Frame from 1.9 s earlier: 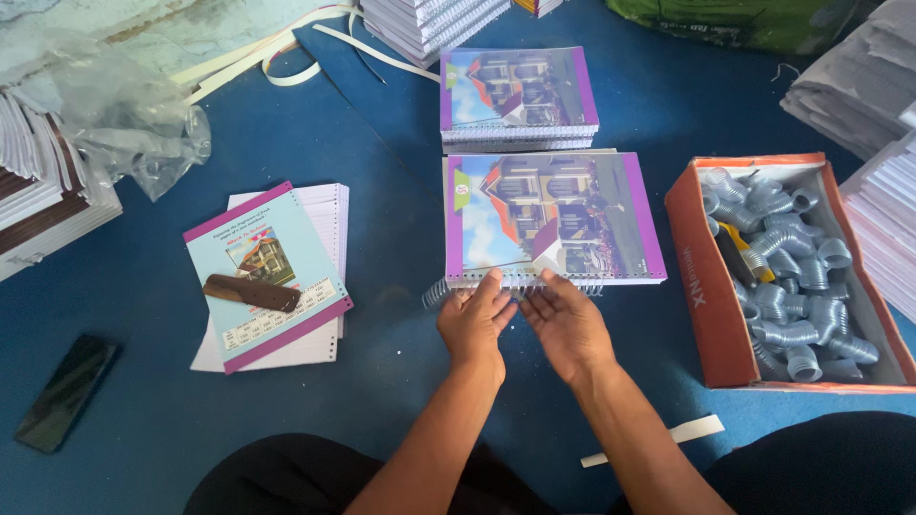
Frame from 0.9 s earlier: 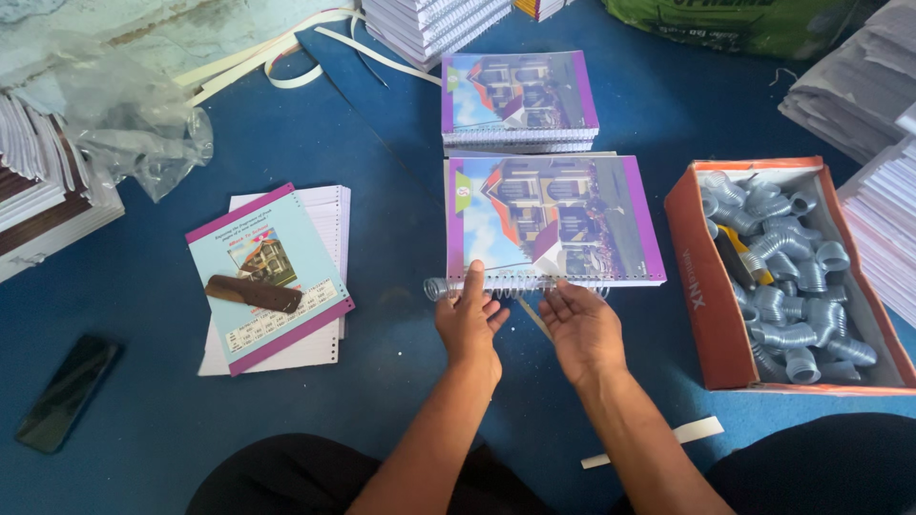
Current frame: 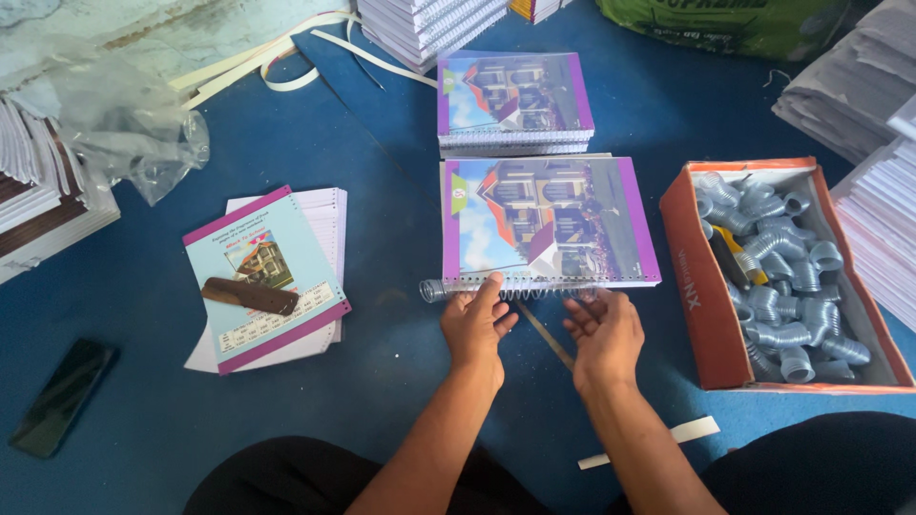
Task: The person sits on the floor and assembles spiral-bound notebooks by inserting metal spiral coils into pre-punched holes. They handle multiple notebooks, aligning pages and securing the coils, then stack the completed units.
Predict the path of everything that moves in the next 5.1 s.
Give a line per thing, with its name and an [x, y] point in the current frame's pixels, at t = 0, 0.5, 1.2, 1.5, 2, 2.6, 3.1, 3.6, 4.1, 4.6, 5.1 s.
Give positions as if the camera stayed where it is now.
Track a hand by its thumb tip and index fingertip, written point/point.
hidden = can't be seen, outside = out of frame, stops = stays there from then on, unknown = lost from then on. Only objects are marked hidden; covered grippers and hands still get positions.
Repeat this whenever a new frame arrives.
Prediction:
left hand: [499, 276]/[493, 282] [499, 279]/[493, 287] [468, 280]/[445, 284] [467, 266]/[459, 286] [510, 283]/[485, 276] [464, 285]/[450, 278] [466, 272]/[448, 289] [492, 289]/[487, 280] [473, 273]/[486, 281] [484, 278]/[479, 285] [470, 285]/[460, 279]
right hand: [609, 293]/[598, 290] [609, 285]/[606, 295] [613, 264]/[570, 286] [544, 290]/[544, 271] [558, 274]/[544, 279] [544, 273]/[543, 287] [614, 281]/[592, 275] [608, 268]/[572, 278] [553, 279]/[552, 282] [548, 288]/[545, 276] [554, 271]/[547, 284]

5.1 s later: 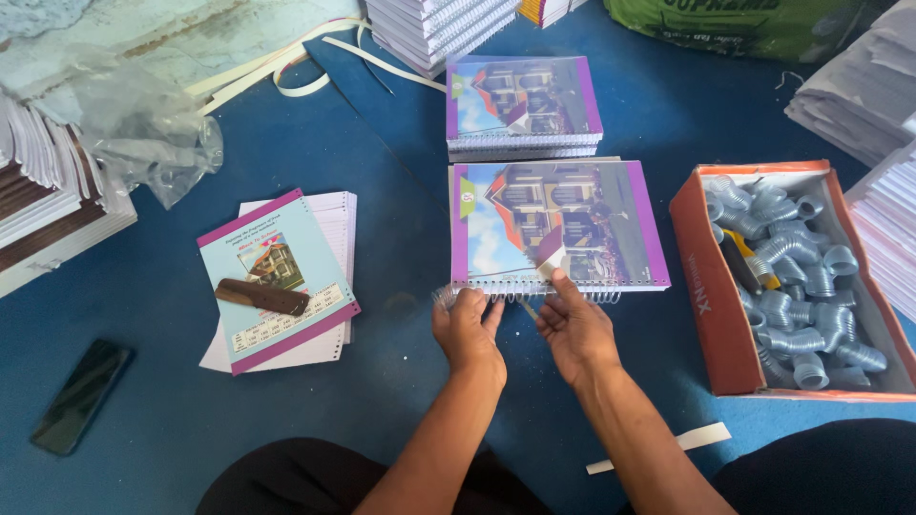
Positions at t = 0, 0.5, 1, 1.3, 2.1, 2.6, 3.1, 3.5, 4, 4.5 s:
left hand: [475, 288]/[465, 282] [481, 271]/[479, 286] [505, 286]/[495, 289] [502, 286]/[492, 291] [497, 284]/[492, 285] [465, 286]/[462, 282] [476, 274]/[471, 283] [510, 291]/[492, 279] [494, 279]/[496, 289] [478, 282]/[477, 288]
right hand: [560, 274]/[553, 287] [581, 288]/[578, 285] [575, 281]/[569, 294] [620, 299]/[614, 303] [615, 288]/[605, 293] [613, 269]/[588, 301] [583, 289]/[585, 275] [588, 269]/[579, 287] [564, 288]/[560, 293] [574, 281]/[559, 291]

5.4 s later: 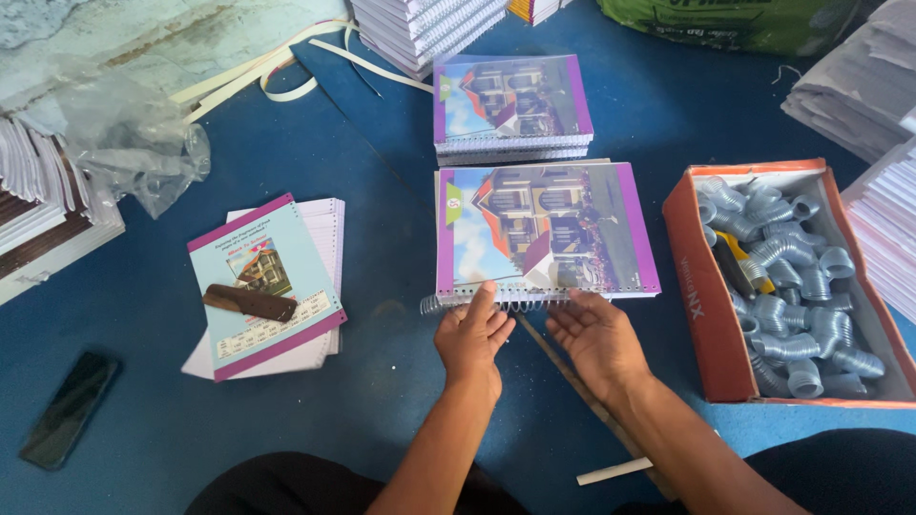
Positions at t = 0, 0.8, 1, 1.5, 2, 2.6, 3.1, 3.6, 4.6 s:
brown comb: [249, 303] [249, 303] [249, 303] [249, 303] [249, 303] [249, 303] [246, 289] [254, 279] [231, 319]
left hand: [489, 287]/[487, 296] [484, 284]/[482, 294] [485, 284]/[484, 288] [505, 299]/[491, 283] [503, 290]/[501, 292] [477, 333]/[461, 343] [321, 286]/[312, 263] [293, 347]/[281, 271] [290, 344]/[261, 308]

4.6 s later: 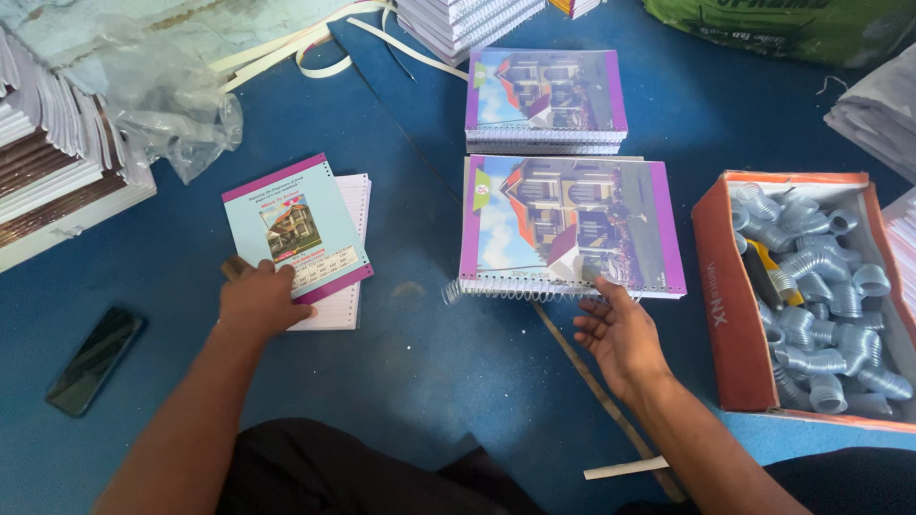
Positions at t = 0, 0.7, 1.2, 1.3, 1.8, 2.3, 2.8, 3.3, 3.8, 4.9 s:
left hand: [311, 316]/[285, 279] [513, 333]/[498, 347] [500, 279]/[504, 273] [502, 277]/[501, 270] [492, 265]/[495, 278] [473, 269]/[477, 274] [469, 280]/[462, 274] [481, 276]/[466, 286] [508, 286]/[504, 280] [538, 287]/[533, 295]
right hand: [602, 281]/[590, 289] [605, 289]/[591, 281] [604, 279]/[598, 285] [602, 278]/[598, 287] [627, 295]/[623, 298] [636, 286]/[627, 291] [642, 277]/[616, 302] [636, 281]/[618, 276] [618, 274]/[608, 284] [653, 278]/[620, 279]

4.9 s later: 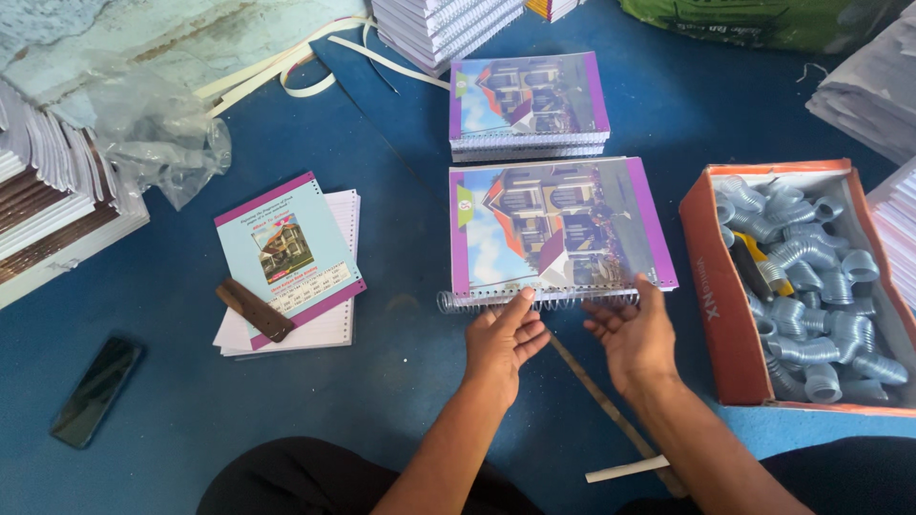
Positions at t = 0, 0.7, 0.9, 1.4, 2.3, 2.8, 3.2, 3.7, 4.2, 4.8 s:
left hand: [530, 293]/[526, 300] [502, 292]/[492, 294] [497, 279]/[496, 295] [483, 295]/[485, 292] [535, 301]/[533, 299] [520, 292]/[523, 294] [492, 296]/[480, 295] [511, 291]/[506, 288] [529, 292]/[527, 295] [486, 292]/[460, 299]
right hand: [643, 279]/[612, 280] [611, 282]/[601, 281] [591, 295]/[589, 288] [597, 270]/[580, 290] [594, 291]/[583, 293] [606, 292]/[609, 281] [620, 277]/[602, 288] [583, 282]/[581, 290] [588, 290]/[583, 284] [596, 293]/[587, 286]

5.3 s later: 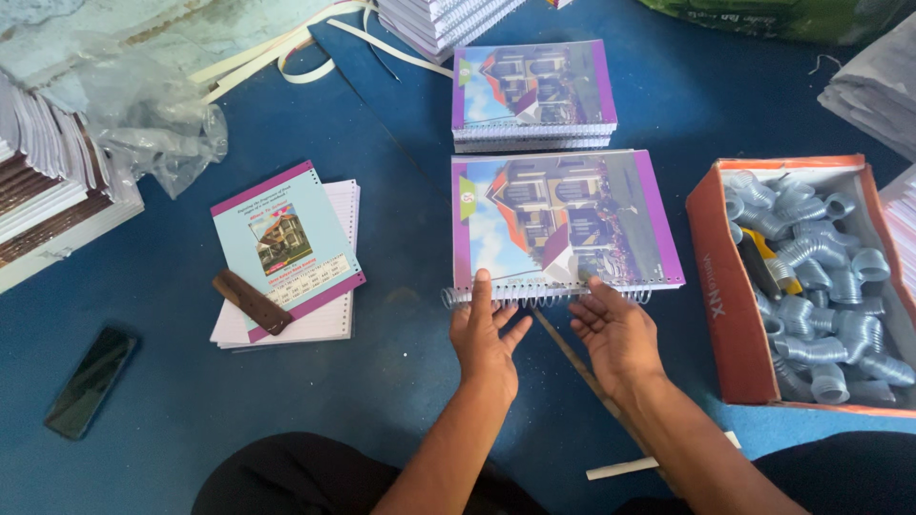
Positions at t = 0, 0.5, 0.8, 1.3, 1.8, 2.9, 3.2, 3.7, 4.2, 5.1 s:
left hand: [486, 278]/[492, 290] [522, 288]/[518, 291] [502, 284]/[507, 291] [502, 279]/[498, 279] [502, 277]/[497, 278] [460, 279]/[454, 293] [493, 298]/[473, 284] [492, 287]/[486, 293] [525, 303]/[510, 287] [525, 303]/[504, 285]
right hand: [596, 282]/[588, 287] [609, 277]/[592, 277] [606, 273]/[593, 291] [637, 281]/[631, 292] [650, 291]/[641, 300] [599, 290]/[597, 278] [597, 284]/[594, 292] [576, 297]/[575, 290] [592, 285]/[576, 298] [620, 284]/[591, 291]

